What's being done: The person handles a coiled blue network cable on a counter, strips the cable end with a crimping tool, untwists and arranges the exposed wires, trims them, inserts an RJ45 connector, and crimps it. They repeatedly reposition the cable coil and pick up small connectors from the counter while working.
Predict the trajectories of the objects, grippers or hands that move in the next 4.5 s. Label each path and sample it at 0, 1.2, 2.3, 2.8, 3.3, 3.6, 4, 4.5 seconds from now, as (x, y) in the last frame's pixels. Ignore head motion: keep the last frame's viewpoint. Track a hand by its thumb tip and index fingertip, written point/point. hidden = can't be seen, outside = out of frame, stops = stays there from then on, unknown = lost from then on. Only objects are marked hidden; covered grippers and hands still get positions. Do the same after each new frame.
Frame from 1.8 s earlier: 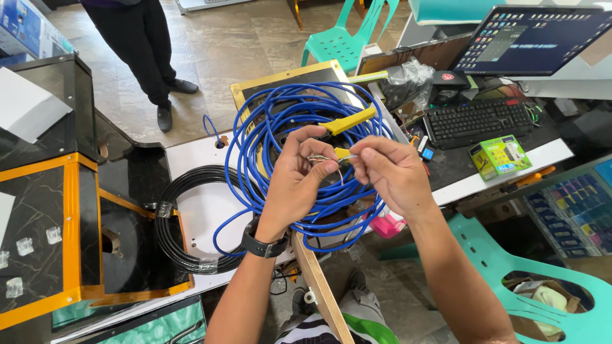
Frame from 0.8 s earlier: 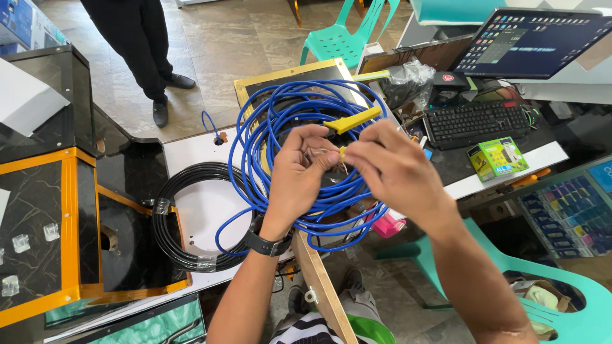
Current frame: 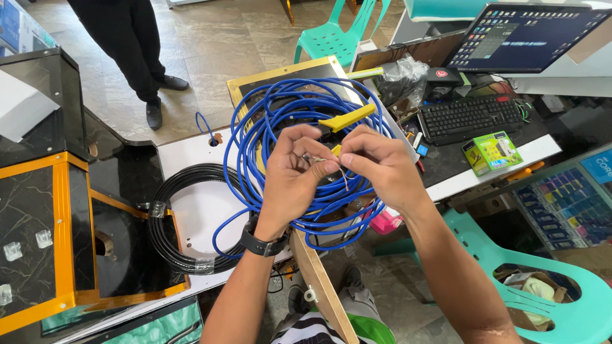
coiled blue network cable: (330, 161) (323, 154) (321, 142) (324, 142) (322, 144) (323, 143) (320, 142) (303, 135)
left hand: (334, 163)/(317, 133) (329, 155)/(328, 154) (329, 147)/(322, 144) (328, 147)/(321, 144) (325, 147)/(323, 145) (327, 147)/(321, 144) (320, 143)/(317, 143) (303, 137)/(304, 136)
right hand: (343, 160)/(342, 159) (354, 126)/(353, 131) (363, 127)/(378, 135) (349, 150)/(344, 140) (351, 143)/(344, 139) (339, 157)/(341, 155) (339, 167)/(339, 150) (321, 167)/(328, 164)

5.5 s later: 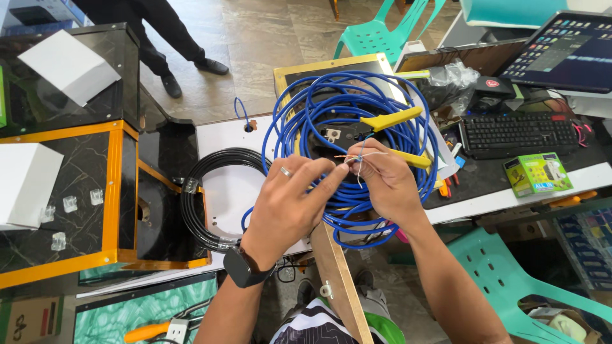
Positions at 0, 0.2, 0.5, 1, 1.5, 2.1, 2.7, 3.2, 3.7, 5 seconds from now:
coiled blue network cable: (356, 159) (345, 169) (338, 174) (342, 169) (350, 165) (345, 167) (342, 169) (351, 170) (364, 161) (377, 158)
left hand: (327, 190)/(344, 167) (335, 186)/(334, 176) (328, 184)/(329, 190) (324, 179)/(320, 168) (314, 182)/(314, 172) (319, 181)/(318, 175) (326, 188)/(325, 179) (331, 183)/(326, 180) (351, 189)/(357, 175) (350, 172)/(349, 165)
right hand: (353, 166)/(347, 162) (348, 168)/(341, 162) (350, 168)/(341, 161) (346, 168)/(343, 159) (351, 161)/(349, 156) (346, 167)/(344, 162) (344, 170)/(342, 164) (353, 170)/(351, 165) (361, 162)/(359, 161) (375, 161)/(367, 161)

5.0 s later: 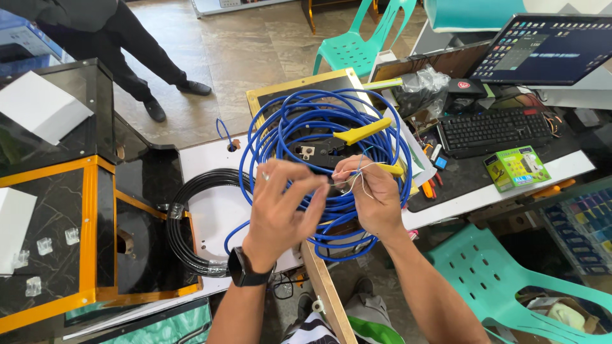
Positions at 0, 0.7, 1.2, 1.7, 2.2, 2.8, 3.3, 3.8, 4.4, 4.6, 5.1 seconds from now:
coiled blue network cable: (352, 173) (344, 169) (342, 173) (343, 172) (343, 173) (341, 177) (339, 174) (337, 181) (337, 182) (333, 185) (323, 193)
left hand: (325, 191)/(321, 185) (334, 186)/(330, 184) (313, 163)/(302, 179) (322, 163)/(323, 149) (322, 171)/(325, 158) (325, 165)/(326, 172) (325, 180)/(328, 166) (319, 157)/(326, 162) (335, 179)/(326, 181) (328, 179)/(325, 179) (298, 137)/(299, 150)
right hand: (351, 176)/(342, 177) (339, 183)/(329, 178) (340, 178)/(337, 179) (339, 179)/(335, 178) (338, 179)/(335, 179) (340, 182)/(335, 177) (337, 179)/(334, 177) (337, 182)/(332, 179) (331, 185)/(334, 179) (330, 189)/(334, 185) (325, 200)/(322, 193)

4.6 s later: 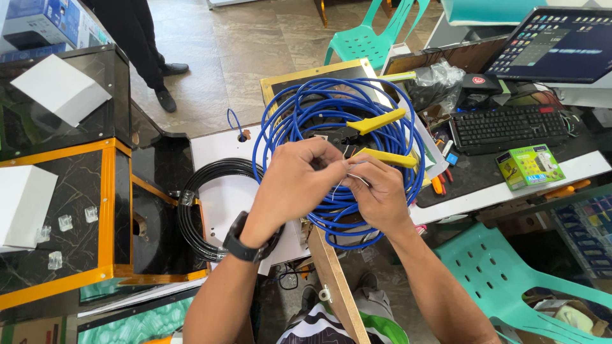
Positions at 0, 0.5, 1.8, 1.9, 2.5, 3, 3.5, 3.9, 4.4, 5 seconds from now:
coiled blue network cable: (346, 172) (336, 180) (349, 181) (347, 179) (334, 186) (296, 188) (301, 201) (304, 198) (310, 194) (315, 193)
left hand: (342, 165)/(338, 165) (313, 123)/(313, 136) (352, 189)/(344, 162) (334, 177)/(338, 154) (330, 188)/(334, 182) (290, 178)/(301, 179) (300, 192)/(309, 193) (300, 186)/(309, 189) (304, 183)/(312, 185) (312, 196)/(314, 192)
right hand: (342, 177)/(346, 172) (337, 187)/(335, 180) (361, 172)/(361, 164) (360, 173)/(362, 165) (340, 179)/(341, 174) (312, 184)/(316, 180) (309, 204)/(296, 189) (319, 216)/(317, 209) (318, 208)/(314, 201) (330, 182)/(333, 182)

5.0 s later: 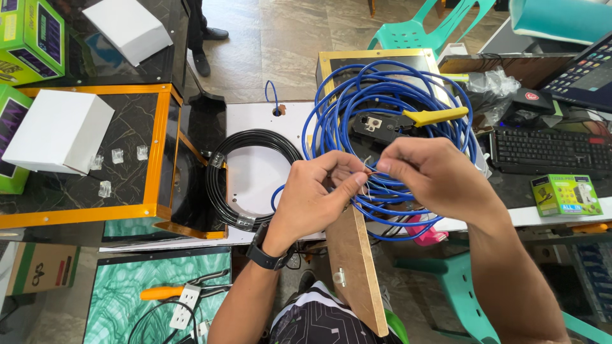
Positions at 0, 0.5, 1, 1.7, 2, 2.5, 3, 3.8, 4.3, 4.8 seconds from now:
coiled blue network cable: (364, 175) (361, 174) (361, 174) (367, 170) (364, 170) (360, 168) (359, 166) (359, 164) (366, 169) (366, 167)
left hand: (363, 176)/(363, 173) (357, 173)/(361, 170) (354, 170)/(358, 170) (362, 171)/(363, 168) (359, 171)/(362, 166) (349, 165)/(353, 161) (353, 167)/(357, 165) (355, 164)/(358, 161) (363, 174)/(363, 170) (364, 170)/(366, 167)
right hand: (382, 167)/(383, 168) (362, 150)/(365, 153) (374, 179)/(373, 161) (369, 151)/(374, 154) (367, 150)/(372, 153) (382, 173)/(375, 171) (368, 157)/(363, 160) (369, 153)/(365, 158) (381, 159)/(382, 160) (376, 165)/(377, 164)

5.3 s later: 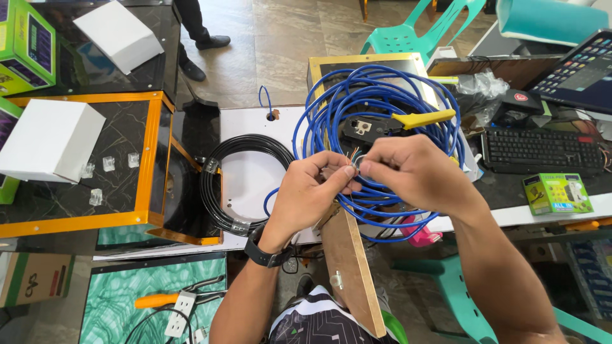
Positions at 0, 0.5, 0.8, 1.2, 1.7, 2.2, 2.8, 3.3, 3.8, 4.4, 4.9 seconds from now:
coiled blue network cable: (355, 167) (345, 160) (344, 157) (355, 156) (351, 147) (355, 151) (359, 153) (357, 151) (357, 144) (362, 148) (354, 147)
left hand: (350, 169)/(355, 169) (345, 157)/(353, 160) (344, 155)/(353, 155) (354, 160)/(352, 153) (349, 147)/(349, 144) (360, 150)/(357, 151) (368, 150)/(358, 152) (368, 146)/(361, 150) (367, 139)/(364, 143) (372, 140)/(362, 142) (364, 142)/(357, 146)
right hand: (366, 171)/(365, 173) (346, 176)/(351, 164) (349, 184)/(345, 171) (371, 148)/(367, 148) (362, 171)/(363, 166) (364, 155)/(359, 137) (373, 126)/(369, 134) (366, 131)/(365, 133) (371, 139)/(368, 131) (382, 117)/(375, 134) (372, 133)/(370, 137)

